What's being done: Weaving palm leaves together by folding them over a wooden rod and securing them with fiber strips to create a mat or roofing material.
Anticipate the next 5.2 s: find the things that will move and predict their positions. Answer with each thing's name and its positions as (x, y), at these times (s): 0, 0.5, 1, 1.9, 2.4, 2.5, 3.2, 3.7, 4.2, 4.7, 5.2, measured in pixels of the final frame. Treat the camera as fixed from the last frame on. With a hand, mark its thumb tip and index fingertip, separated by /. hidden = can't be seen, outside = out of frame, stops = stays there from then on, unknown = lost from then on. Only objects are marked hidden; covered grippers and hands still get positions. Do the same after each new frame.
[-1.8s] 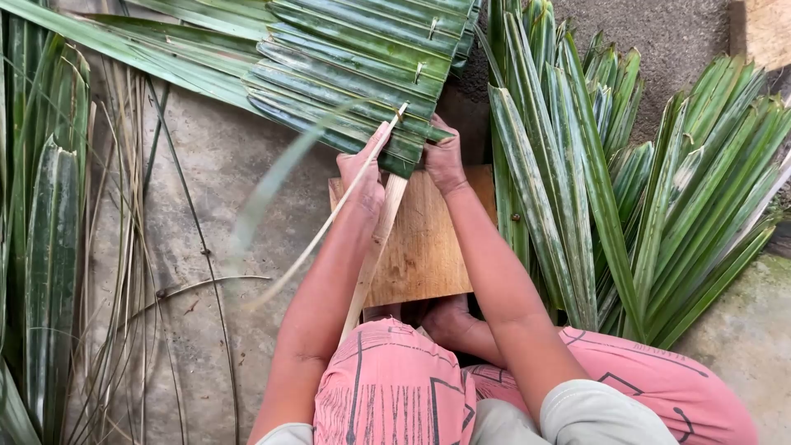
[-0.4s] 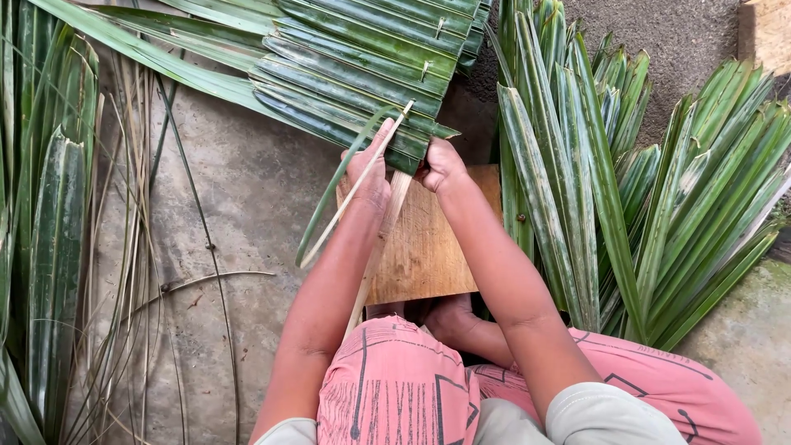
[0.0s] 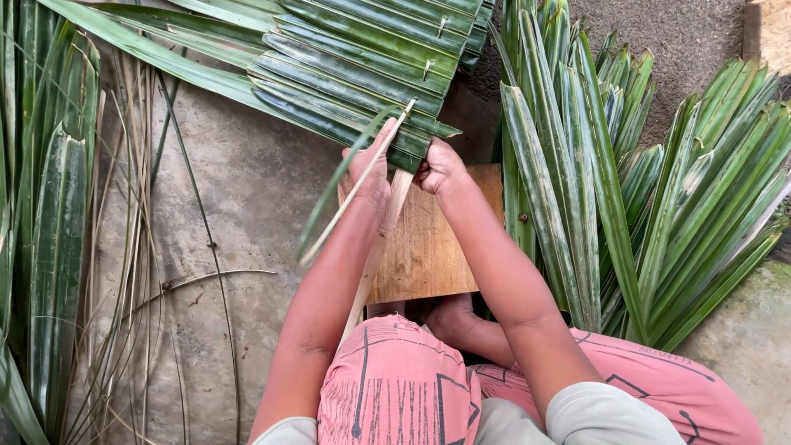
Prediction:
stitched palm leaf panel on wooden rod: (361, 69) (360, 71) (352, 67) (369, 46) (362, 54) (365, 60) (365, 65) (361, 63) (371, 58) (371, 53) (368, 49)
long green and cream stitching strip: (304, 253) (355, 204) (365, 190) (407, 94) (435, 160) (434, 140) (391, 131) (389, 129) (402, 131) (389, 138) (391, 139)
left hand: (402, 116)/(369, 138) (399, 111)/(379, 132) (388, 123)/(381, 137) (397, 140)/(388, 146) (388, 153)/(386, 152) (375, 146)/(379, 151) (354, 141)/(353, 165) (352, 145)/(362, 165) (371, 133)/(367, 150) (372, 132)/(370, 138) (365, 130)/(362, 140)
right hand: (414, 133)/(418, 142) (413, 133)/(418, 141) (411, 153)/(410, 140) (384, 210)/(385, 210) outside outside (327, 137)/(328, 134) (330, 127)/(331, 125) (333, 135)/(337, 128) (340, 126)/(344, 123) (342, 128)/(344, 123)

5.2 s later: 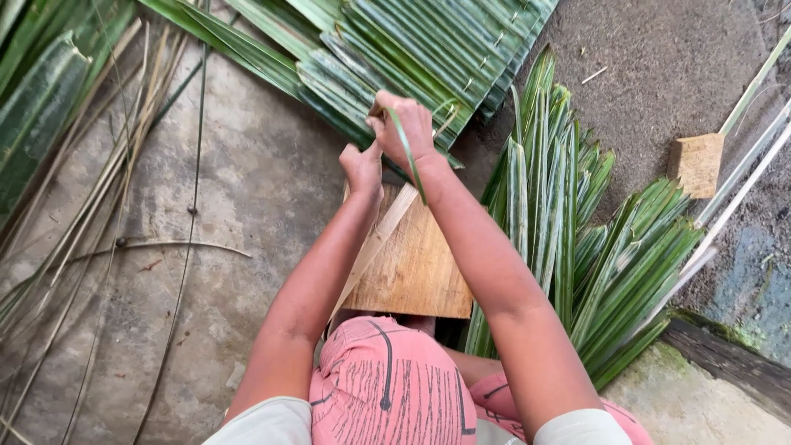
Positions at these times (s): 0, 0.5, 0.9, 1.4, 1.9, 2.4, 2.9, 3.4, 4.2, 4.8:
long green and cream stitching strip: (405, 148) (404, 148) (415, 144) (414, 142) (410, 142) (397, 143) (399, 125) (381, 190) (404, 188) (424, 208)
left hand: (382, 133)/(374, 141) (381, 135)/(371, 139) (379, 135)/(366, 138) (374, 133)/(367, 136) (375, 135)/(366, 139) (377, 138)/(366, 142) (417, 139)/(402, 148) (430, 118)/(393, 111) (428, 134)/(405, 146) (431, 140)/(412, 142)
right hand: (370, 122)/(375, 117) (374, 123)/(379, 117) (376, 118)/(382, 114) (377, 113)/(380, 109) (379, 114)/(381, 110) (375, 120)/(386, 111) (445, 171)/(446, 149) (386, 228)/(388, 224) (409, 221)/(414, 252) (412, 237)/(410, 267)

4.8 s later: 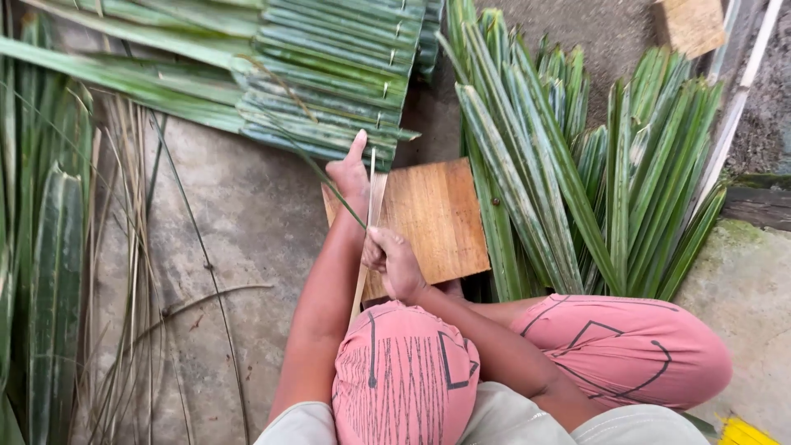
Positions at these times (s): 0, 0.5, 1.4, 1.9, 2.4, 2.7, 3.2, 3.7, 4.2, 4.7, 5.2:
stitched palm leaf panel on wooden rod: (331, 74) (344, 61) (337, 73) stops
long green and cream stitching strip: (346, 204) (216, 200) (216, 200) (216, 200) (216, 200) (223, 135) (299, 99) (503, 34) (518, 170) (518, 17) (331, 51)
left hand: (365, 128)/(352, 137) (354, 233)/(355, 227) (308, 399)/(307, 388) (306, 444)/(303, 441) (275, 298)/(262, 287) (215, 129)/(229, 123) (254, 32)/(262, 34) (390, 29)/(435, 54) (379, 163)/(387, 169) (387, 31)/(380, 29) (335, 107)/(329, 118)
right hand: (374, 228)/(383, 255) (396, 173)/(407, 166) (430, 221)/(431, 200) (370, 177)/(370, 160) (420, 157)/(444, 167) (431, 66)/(444, 65) (398, 132)/(358, 134) (425, 12)/(422, 20) (505, 51)/(507, 31) (486, 25)/(468, 32) (363, 85)/(361, 82)

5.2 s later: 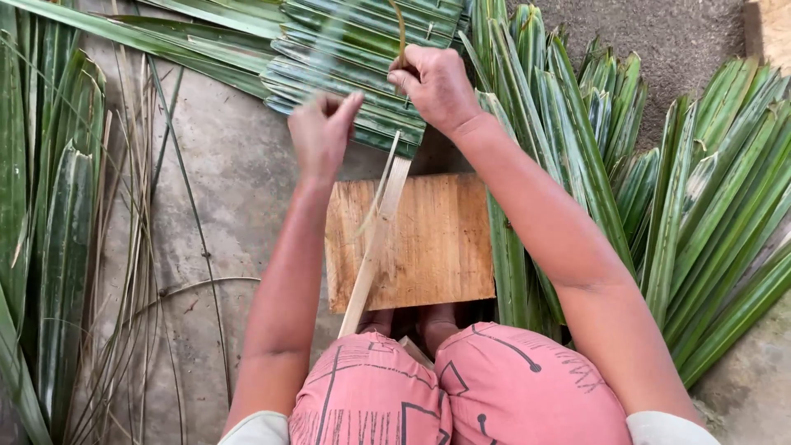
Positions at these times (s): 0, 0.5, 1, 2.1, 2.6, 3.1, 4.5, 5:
stitched palm leaf panel on wooden rod: (358, 68) (362, 66) (361, 66) (382, 93) stops
long green and cream stitching strip: (328, 62) (410, 137) (371, 164) (304, 241) (346, 190) stops
short thin pale fiber strip: hidden hidden hidden hidden hidden hidden (122, 316) (101, 310)
left hand: (363, 101)/(355, 113) (379, 116)/(379, 117) (381, 112)/(376, 122) (353, 181)/(354, 182) (424, 250)/(425, 242) (460, 252)/(463, 243) (171, 281)/(168, 285) (197, 262)/(191, 246)
right hand: (394, 79)/(392, 75) (375, 93)/(374, 90) (370, 96)/(374, 93) (578, 207)/(593, 198) (564, 218)/(588, 196) (494, 239)/(499, 231) (429, 226)/(416, 228) (418, 233)/(403, 235)

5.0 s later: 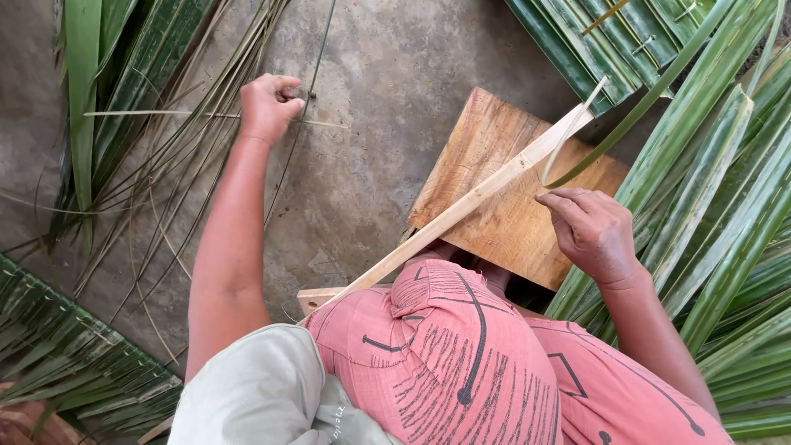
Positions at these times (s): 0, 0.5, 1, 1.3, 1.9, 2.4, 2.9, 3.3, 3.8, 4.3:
long green palm leaf: hidden hidden hidden hidden outside (739, 313) (775, 339) (735, 288) outside (756, 326)
small dark scrap: (310, 95) (305, 95) (276, 146) (288, 168) stops
left hand: (295, 104)/(298, 84) (301, 98)/(301, 94) (266, 149)/(270, 138) (294, 97)/(292, 85) (499, 212)/(494, 192) (547, 247)/(543, 228) (559, 251)/(559, 239) (542, 223)/(534, 214) (556, 165)/(555, 140) (571, 144)/(572, 126)
right hand: (557, 202)/(543, 195) (549, 201)/(537, 195) (556, 200)/(542, 193) (664, 199)/(664, 189) (749, 331)/(772, 322) (750, 306)/(777, 306) (727, 315)/(768, 321) (705, 296)/(742, 309) outside (750, 399)/(766, 372)

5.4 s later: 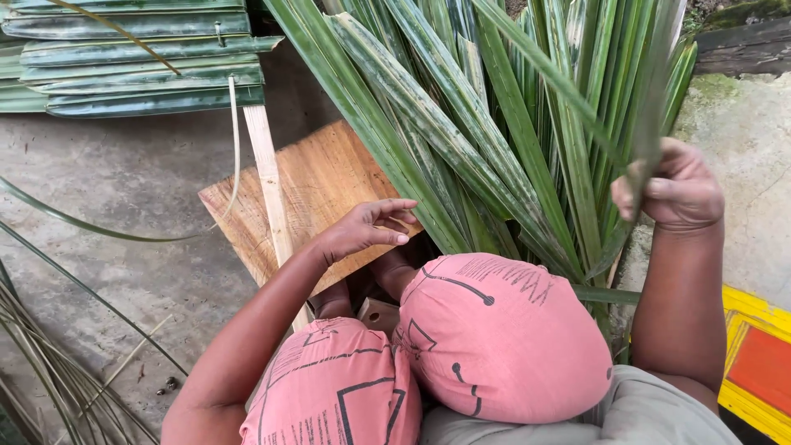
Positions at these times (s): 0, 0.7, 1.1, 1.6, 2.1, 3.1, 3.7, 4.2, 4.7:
stitched palm leaf panel on wooden rod: (142, 56) (142, 56) (142, 56) (142, 56) (142, 56) (151, 58) (130, 36) (133, 26) (137, 41)
long green palm leaf: (624, 155) (520, 189) (406, 235) (282, 188) (290, 146) (286, 113) (290, 112) stops
left hand: (403, 241)/(416, 205) (420, 261)/(437, 209) (399, 235)/(397, 181) (136, 273)/outside (97, 251)/(124, 213) (212, 107)/(225, 125) (214, 104)/(224, 129) (217, 103)/(222, 131) (218, 95)/(221, 117)
right hand: (645, 187)/(629, 158) (571, 215)/(554, 203) (473, 200)/(460, 213) (306, 182)/(289, 178) (295, 153)/(276, 146) (301, 118)/(284, 107) (299, 116)/(285, 107) (302, 115)/(289, 106) (306, 117)/(295, 106)

